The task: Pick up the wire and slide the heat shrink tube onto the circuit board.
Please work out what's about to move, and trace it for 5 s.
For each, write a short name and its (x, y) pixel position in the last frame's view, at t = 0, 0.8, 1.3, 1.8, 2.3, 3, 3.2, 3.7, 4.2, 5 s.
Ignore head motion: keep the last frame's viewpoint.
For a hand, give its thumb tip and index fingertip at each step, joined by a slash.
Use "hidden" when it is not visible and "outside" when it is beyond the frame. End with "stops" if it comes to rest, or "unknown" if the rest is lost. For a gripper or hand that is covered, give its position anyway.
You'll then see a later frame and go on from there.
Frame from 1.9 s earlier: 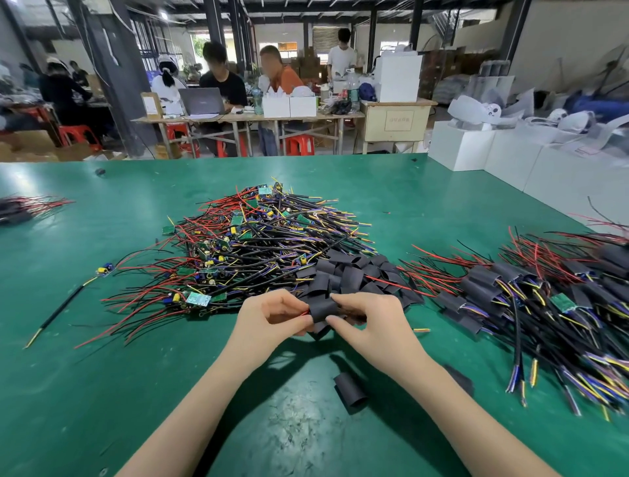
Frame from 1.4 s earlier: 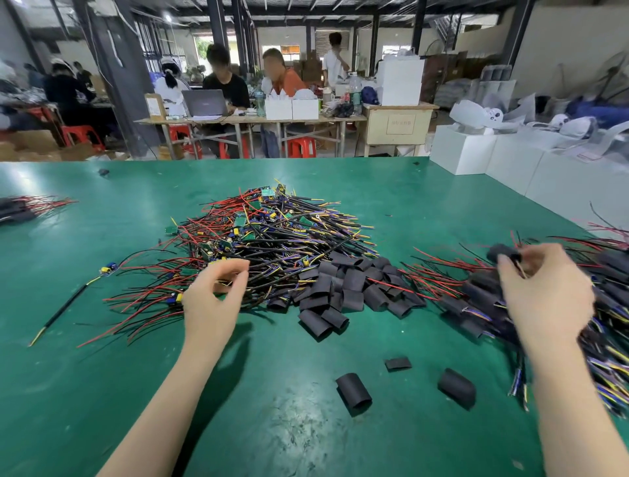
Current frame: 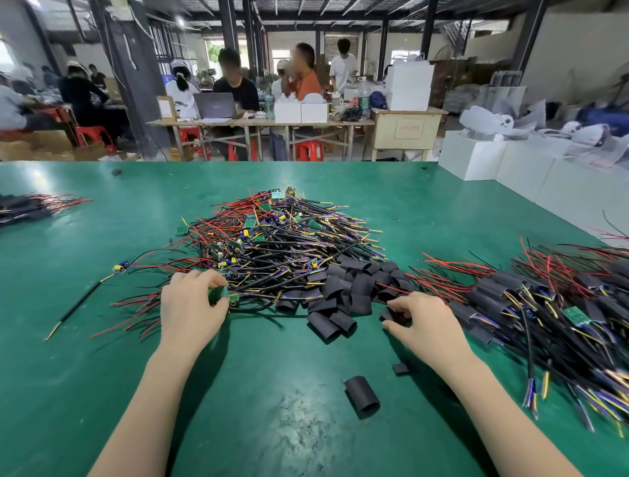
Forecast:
wire harness with circuit board: (216, 294) (253, 294) (259, 303) (259, 305) (309, 322) (326, 319) (326, 321) (323, 323) (322, 317) (322, 315)
black heat shrink tube: (394, 316) (387, 303) (384, 296) (380, 297) (350, 322) (347, 323) (346, 324) (341, 325) (340, 320) (340, 317)
left hand: (219, 296)/(222, 283) (274, 288)/(274, 293) (277, 301)/(281, 310) (277, 304)/(278, 311) (317, 340)/(324, 308) (317, 321)/(325, 315) (317, 326)/(318, 319) (318, 327)/(311, 317) (320, 327)/(315, 311) (316, 323)/(310, 314)
right hand: (384, 321)/(386, 308) (386, 315)/(377, 292) (379, 306)/(373, 283) (376, 311)/(368, 287) (355, 338)/(342, 318) (346, 334)/(337, 311) (348, 333)/(336, 310) (344, 336)/(331, 313) (341, 330)/(331, 309) (341, 332)/(335, 307)

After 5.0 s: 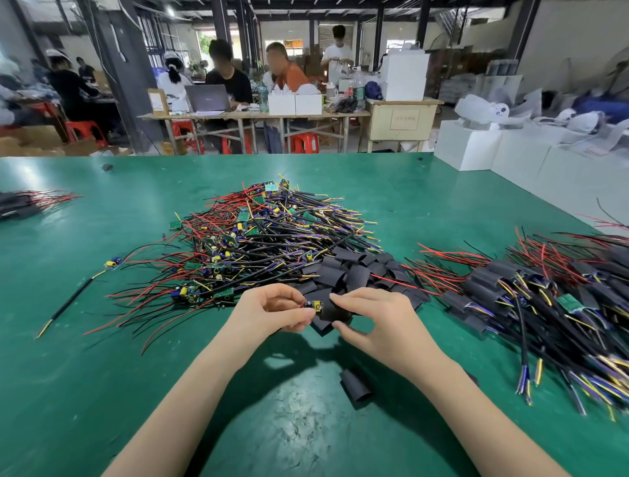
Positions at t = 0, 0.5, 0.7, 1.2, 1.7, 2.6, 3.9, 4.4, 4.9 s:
black heat shrink tube: (334, 309) (330, 313) (329, 311) (325, 309) (322, 313) hidden hidden hidden hidden
wire harness with circuit board: hidden hidden hidden hidden hidden hidden (209, 283) (257, 291) (264, 298)
black heat shrink tube: hidden hidden hidden hidden hidden (409, 302) (396, 310) (394, 308) (379, 308)
left hand: (310, 315)/(305, 306) (315, 322)/(306, 308) (313, 318)/(309, 308) (308, 311)/(306, 301) (305, 314)/(306, 304) (223, 270)/(230, 261) (212, 279)/(215, 279) (278, 285)/(286, 288) (290, 291)/(298, 297)
right hand: (335, 323)/(330, 299) (334, 325)/(325, 303) (334, 323)/(325, 300) (328, 322)/(331, 291) (327, 327)/(328, 305) (531, 247)/(554, 244) (394, 317)/(405, 315) (390, 312)/(396, 302) (396, 306)/(390, 298)

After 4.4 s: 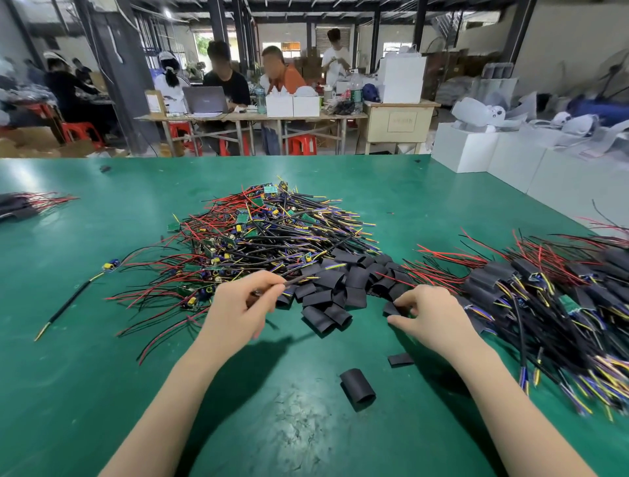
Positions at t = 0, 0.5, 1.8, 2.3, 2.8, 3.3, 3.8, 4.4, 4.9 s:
wire harness with circuit board: (258, 293) (264, 300) (262, 301) (262, 300) (270, 308) (279, 315) (316, 322) (325, 323) (323, 321)
black heat shrink tube: (393, 310) (379, 310) (383, 318) (380, 301) (365, 307) (366, 314) (348, 321) (349, 318) (345, 323)
left hand: (278, 287)/(286, 290) (290, 293)/(298, 299) (286, 294)/(293, 299) (284, 291)/(291, 295) (294, 302)/(300, 308) (304, 310)/(311, 315) (326, 329)/(331, 307) (315, 330)/(319, 320) (312, 323)/(322, 313)
right hand: (390, 314)/(396, 304) (396, 308)/(390, 299) (390, 320)/(383, 315) (382, 314)/(376, 303) (368, 321)/(362, 307) (370, 330)/(364, 314) (352, 336)/(346, 320) (355, 335)/(344, 316) (349, 333)/(338, 323)

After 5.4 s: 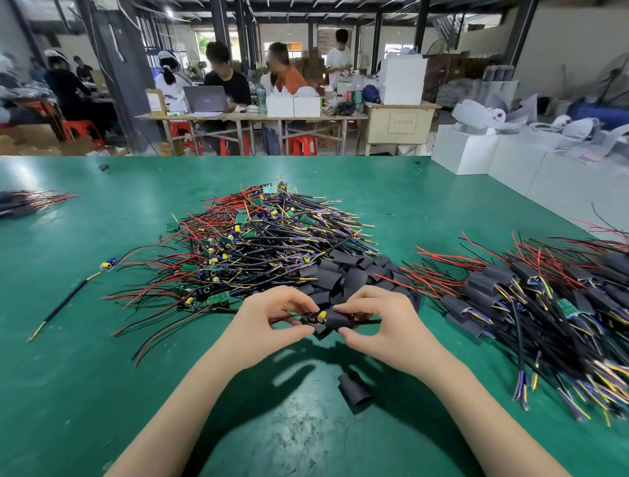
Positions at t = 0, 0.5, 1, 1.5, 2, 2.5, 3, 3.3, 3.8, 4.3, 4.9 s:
wire harness with circuit board: (318, 318) (317, 323) (325, 325) (324, 322) (327, 333) (516, 252) hidden hidden hidden hidden hidden
black heat shrink tube: (338, 320) (335, 325) (334, 326) (326, 319) (328, 331) (513, 250) hidden hidden hidden hidden hidden
wire harness with circuit board: hidden hidden hidden hidden hidden hidden (216, 291) (214, 289) (219, 281) (233, 286) (242, 294)
black heat shrink tube: (355, 391) (355, 391) (355, 391) (355, 391) (355, 391) (355, 391) (355, 391) (379, 337) (382, 323) (382, 297) (378, 295)
left hand: (311, 326)/(317, 309) (311, 328)/(313, 307) (320, 333)/(320, 312) (318, 336)/(315, 312) (328, 349)/(326, 319) (215, 288)/(215, 259) (227, 302)/(234, 289) (227, 303)/(229, 287) (229, 276)/(232, 278) (257, 274)/(266, 290) (269, 283)/(276, 301)
right hand: (340, 330)/(332, 311) (332, 342)/(325, 316) (331, 342)/(323, 319) (328, 330)/(331, 310) (330, 337)/(319, 316) (516, 258)/(531, 261) (373, 321)/(392, 312) (367, 345)/(374, 325) (374, 328)/(382, 324) (381, 309)/(379, 301) (378, 309)/(370, 292)

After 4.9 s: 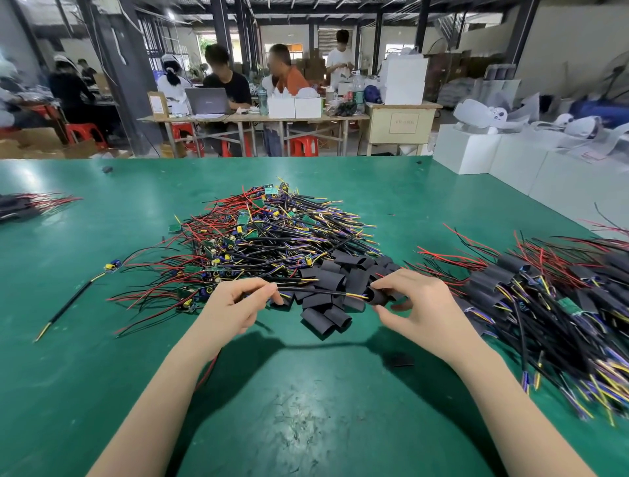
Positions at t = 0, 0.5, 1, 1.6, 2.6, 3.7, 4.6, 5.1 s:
wire harness with circuit board: (244, 294) (240, 293) (257, 303) (306, 329) (309, 328) (308, 325) (311, 327) (313, 325)
black heat shrink tube: (378, 294) (379, 297) (373, 306) (349, 329) (348, 337) (342, 330) stops
left hand: (271, 283)/(278, 301) (269, 279)/(275, 299) (285, 294)/(289, 312) (324, 340)/(330, 307) (310, 320)/(314, 322) (321, 344)/(323, 322) (322, 330)/(314, 321) (324, 335)/(324, 316)
right hand: (380, 308)/(372, 292) (379, 312)/(371, 294) (370, 319)/(371, 303) (345, 339)/(340, 325) (341, 345)/(334, 332) (338, 335)/(333, 325) (329, 345)/(326, 322) (331, 340)/(324, 321)

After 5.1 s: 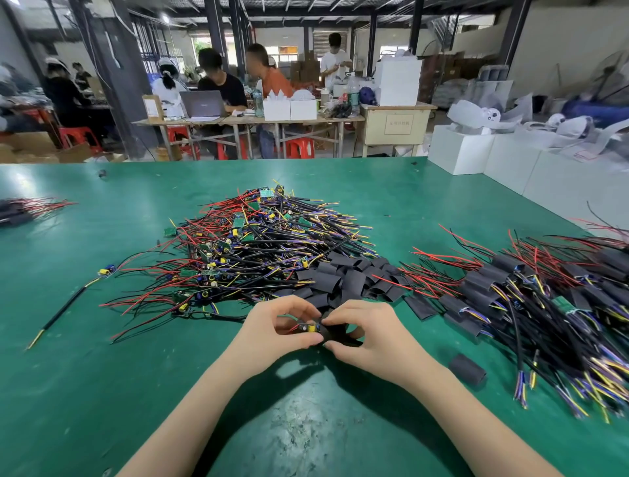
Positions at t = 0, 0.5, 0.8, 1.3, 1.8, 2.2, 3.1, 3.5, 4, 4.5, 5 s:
wire harness with circuit board: (310, 328) (309, 321) (310, 316) (313, 321) (313, 321) (313, 323) (320, 327) (322, 325) (330, 335) (430, 259) hidden
black heat shrink tube: (334, 332) (331, 325) (332, 321) (334, 324) (335, 324) (333, 327) (333, 326) (330, 327) (335, 335) (433, 261) hidden
left hand: (321, 338)/(320, 318) (315, 327)/(312, 316) (312, 327)/(316, 307) (316, 333)/(318, 317) (316, 331)/(317, 314) (315, 333)/(319, 315) (310, 331)/(307, 322) (310, 330)/(307, 323) (316, 337)/(316, 329) (266, 282)/(273, 279) (202, 302)/(215, 279)
right hand: (327, 342)/(320, 324) (327, 335)/(323, 316) (329, 333)/(324, 312) (330, 333)/(325, 315) (333, 335)/(324, 316) (332, 337)/(323, 321) (331, 336)/(324, 320) (326, 338)/(320, 313) (325, 342)/(318, 323) (419, 262)/(420, 246) (454, 262)/(457, 249)

